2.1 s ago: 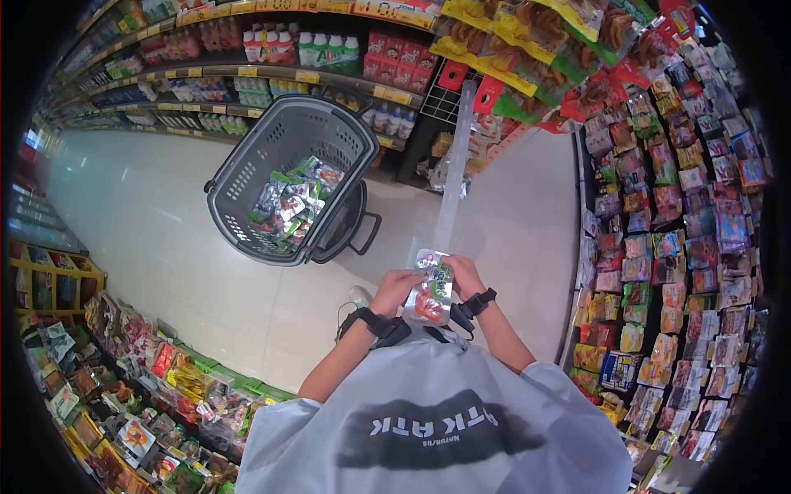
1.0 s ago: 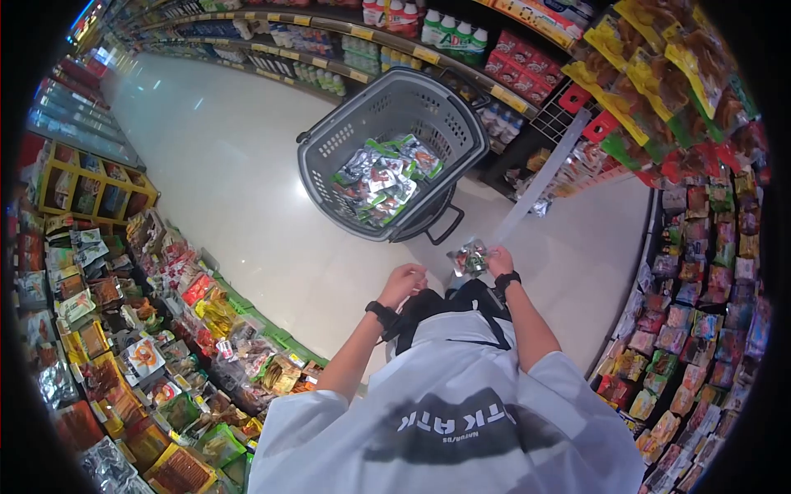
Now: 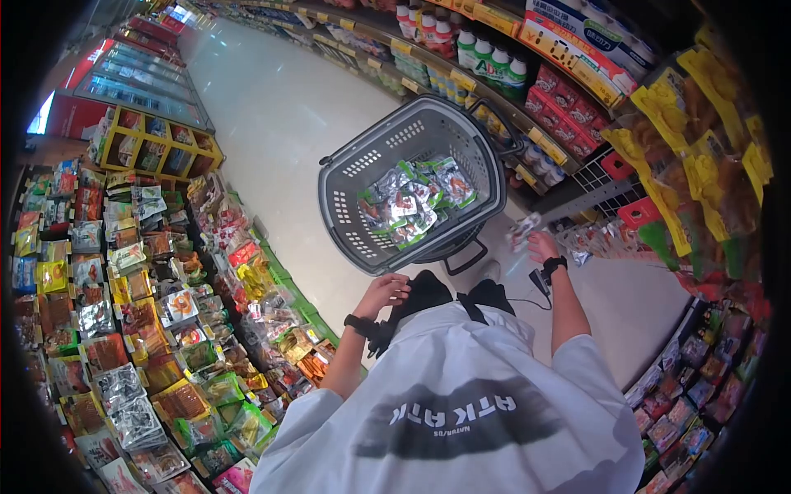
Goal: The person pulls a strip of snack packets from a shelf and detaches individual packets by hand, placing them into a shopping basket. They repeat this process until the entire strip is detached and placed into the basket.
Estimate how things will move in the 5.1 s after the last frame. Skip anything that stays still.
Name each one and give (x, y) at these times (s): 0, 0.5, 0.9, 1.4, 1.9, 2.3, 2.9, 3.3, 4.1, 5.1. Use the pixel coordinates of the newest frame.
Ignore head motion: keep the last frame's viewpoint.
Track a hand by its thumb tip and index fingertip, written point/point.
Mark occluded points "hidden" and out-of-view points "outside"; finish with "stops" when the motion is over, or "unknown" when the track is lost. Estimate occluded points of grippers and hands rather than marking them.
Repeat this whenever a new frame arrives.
bunch of silver snack packets: (524, 230) (547, 215) stops
green-edged snack packet: hidden hidden (376, 209) (378, 217) (368, 233) (396, 245) (512, 351) (519, 367) (512, 362) (464, 283)
left hand: (400, 284)/(407, 281) (380, 223)/(385, 223) (384, 220)/(387, 224) (371, 205)/(377, 207) (354, 239)/(367, 236) (394, 276)/(397, 273) (484, 370)/(491, 367) (496, 384)/(500, 381) (489, 381)/(494, 377) (443, 292)/(450, 289)
right hand: (533, 230)/(529, 232) (499, 256)/(495, 259) (405, 225)/(403, 224) (374, 239)/(386, 230) (383, 225)/(385, 232) (414, 267)/(414, 264) (500, 368)/(504, 358) (513, 377)/(514, 369) (507, 368)/(505, 358) (486, 308)/(481, 309)

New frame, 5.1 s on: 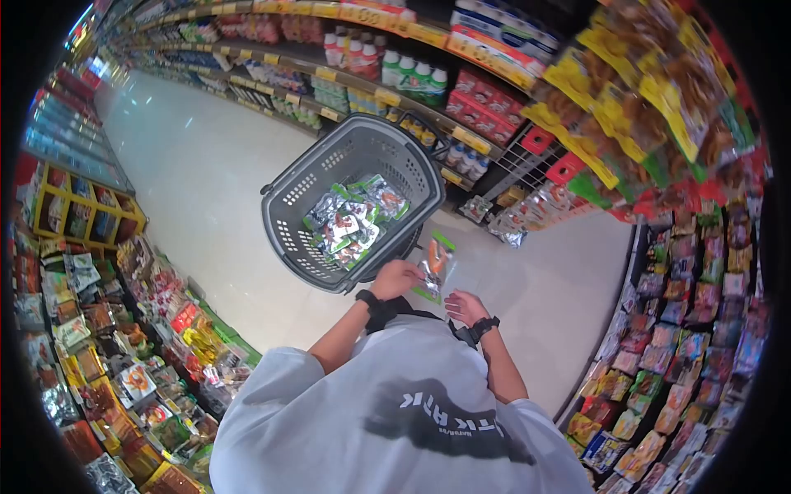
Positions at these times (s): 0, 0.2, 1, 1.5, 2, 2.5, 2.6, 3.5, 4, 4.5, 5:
clear plastic hanging strip: (513, 177) (513, 177) (514, 175) (512, 177) (508, 180) (506, 177) (507, 180) (518, 210) (511, 230) (506, 240) (505, 258)
bunch of silver snack packets: (476, 209) (476, 209) (476, 209) (477, 208) (477, 207) (473, 208) (469, 210) (458, 272) (453, 288) (448, 301) (441, 323)
green-edged snack packet: (434, 268) (378, 234) hidden hidden hidden hidden hidden hidden hidden hidden hidden
left hand: (417, 282)/(422, 278) (363, 256)/(368, 253) (372, 247)/(373, 241) (426, 268)/(427, 267) (431, 280)/(432, 277) (437, 294)/(437, 292) (440, 284)/(439, 282) (407, 294)/(410, 292) (401, 325)/(405, 321) (436, 334)/(439, 305) (461, 358)/(463, 350)
right hand: (455, 291)/(450, 296) (449, 292)/(449, 296) (515, 175)/(524, 172) (513, 172)/(523, 171) (516, 170)/(527, 167) (511, 178)/(518, 173) (508, 183)/(511, 175) (485, 258)/(487, 248) (471, 290)/(475, 279) (472, 304)/(471, 295) (488, 320)/(483, 318)

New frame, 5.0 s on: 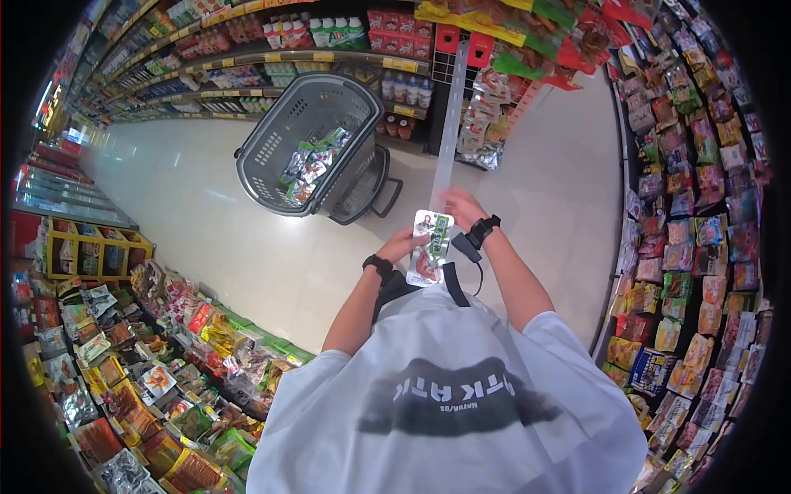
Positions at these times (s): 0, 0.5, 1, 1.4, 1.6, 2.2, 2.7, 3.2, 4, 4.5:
clear plastic hanging strip: (447, 138) (441, 146) (441, 140) (443, 140) (442, 144) (443, 152) (447, 154) (454, 148) (453, 141) (452, 95)
bunch of silver snack packets: (429, 246) (441, 252) (454, 260) (457, 260) (452, 263) (431, 264) (417, 258) (409, 246) (422, 195) (363, 195)
left hand: (427, 238)/(431, 234) (444, 243)/(444, 238) (458, 246)/(458, 240) (459, 245)/(460, 241) (448, 244)/(452, 243) (408, 254)/(420, 256) (397, 250)/(405, 247) (389, 239)/(396, 239) (364, 228)/(367, 232) (330, 230)/(338, 233)
right hand: (443, 192)/(440, 194) (468, 267)/(458, 267) (484, 290)/(469, 291) (483, 288)/(469, 290) (475, 280)/(465, 285) (441, 273)/(433, 271) (425, 262)/(415, 263) (410, 249)/(403, 249) (424, 194)/(416, 195) (363, 192)/(359, 193)

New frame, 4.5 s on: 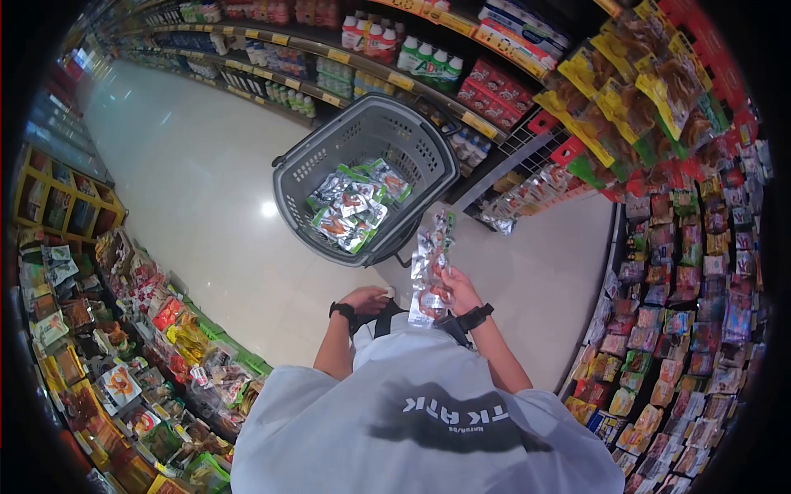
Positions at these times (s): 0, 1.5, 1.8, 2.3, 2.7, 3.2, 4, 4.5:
silver snack packet: hidden hidden (355, 196) (363, 180) (491, 240) (574, 279) (590, 232) (581, 208)
left hand: (383, 290)/(387, 293) (365, 206)/(363, 208) (354, 213)/(350, 209) (372, 195)/(362, 185) (491, 292)/(494, 267) (583, 280)/(578, 269) (592, 207)/(588, 199) (589, 197)/(585, 196)
right hand: (444, 270)/(436, 268) (447, 299)/(440, 298) (422, 278)/(415, 280) (402, 238)/(396, 235) (482, 246)/(470, 240) (568, 287)/(562, 281) (596, 230)/(587, 232) (585, 204)/(581, 207)

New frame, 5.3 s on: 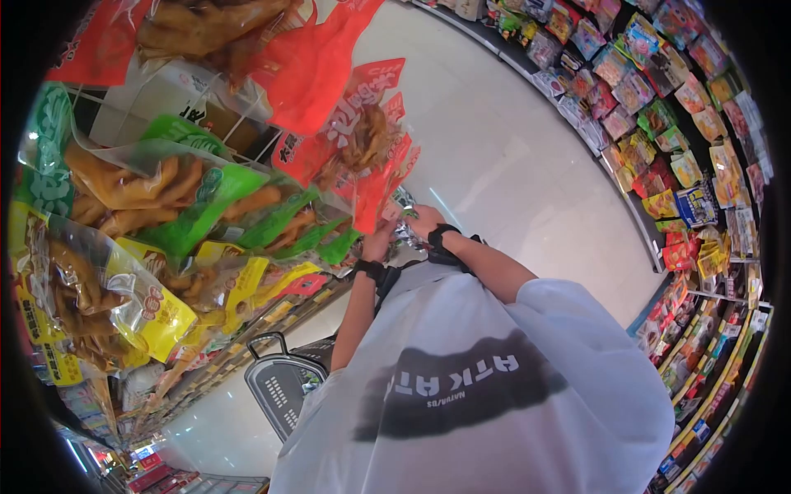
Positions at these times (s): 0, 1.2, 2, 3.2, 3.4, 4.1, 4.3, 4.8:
silver snack packet: (403, 227) (415, 241) hidden hidden hidden hidden hidden hidden
silver snack packet: hidden hidden hidden hidden (324, 404) (311, 412) (299, 437) (354, 417)
left hand: (394, 220)/(395, 215) (398, 226)/(403, 234) (432, 320)/(437, 310) (320, 427)/(322, 422) (325, 410)/(329, 408) (319, 419)/(316, 413) (311, 449)/(301, 441) (379, 452)/(362, 438)
right hand: (405, 217)/(411, 213) (413, 234)/(420, 230) (477, 310)/(476, 309) (398, 384)/(399, 381) (359, 410)/(363, 406) (338, 438)/(341, 431) (328, 434)/(337, 431) (352, 391)/(343, 404)

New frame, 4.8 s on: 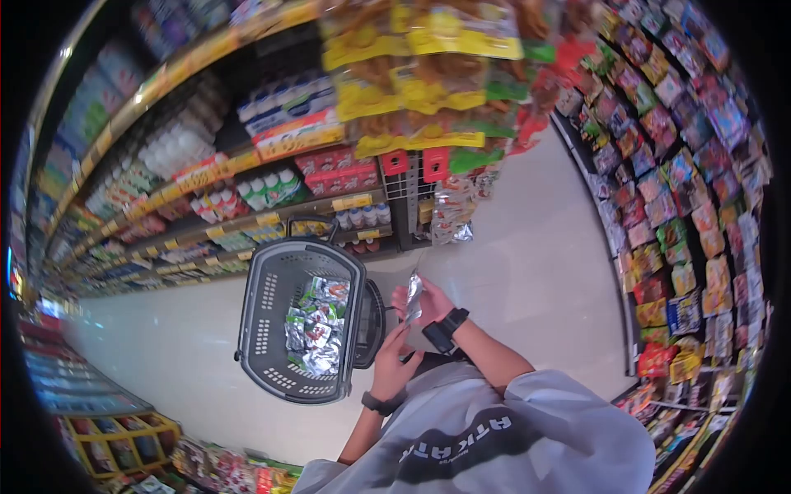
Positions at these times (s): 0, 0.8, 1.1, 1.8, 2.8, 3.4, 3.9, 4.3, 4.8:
silver snack packet: (413, 300) (544, 260) (551, 246) (528, 189) (512, 199) hidden hidden hidden hidden
left hand: (421, 352)/(411, 327) (534, 261)/(532, 252) (518, 197)/(507, 181) (503, 176)/(502, 172) (504, 180)/(501, 180) (489, 275)/(488, 279) (452, 316)/(456, 316) (318, 345)/(322, 340) (323, 352)/(320, 350)
right hand: (421, 275)/(400, 289) (543, 263)/(541, 257) (552, 252)/(550, 248) (531, 190)/(528, 192) (515, 200)/(518, 208) (525, 287)/(520, 290) (501, 317)/(495, 317) (480, 299)/(474, 298) (357, 325)/(354, 321)

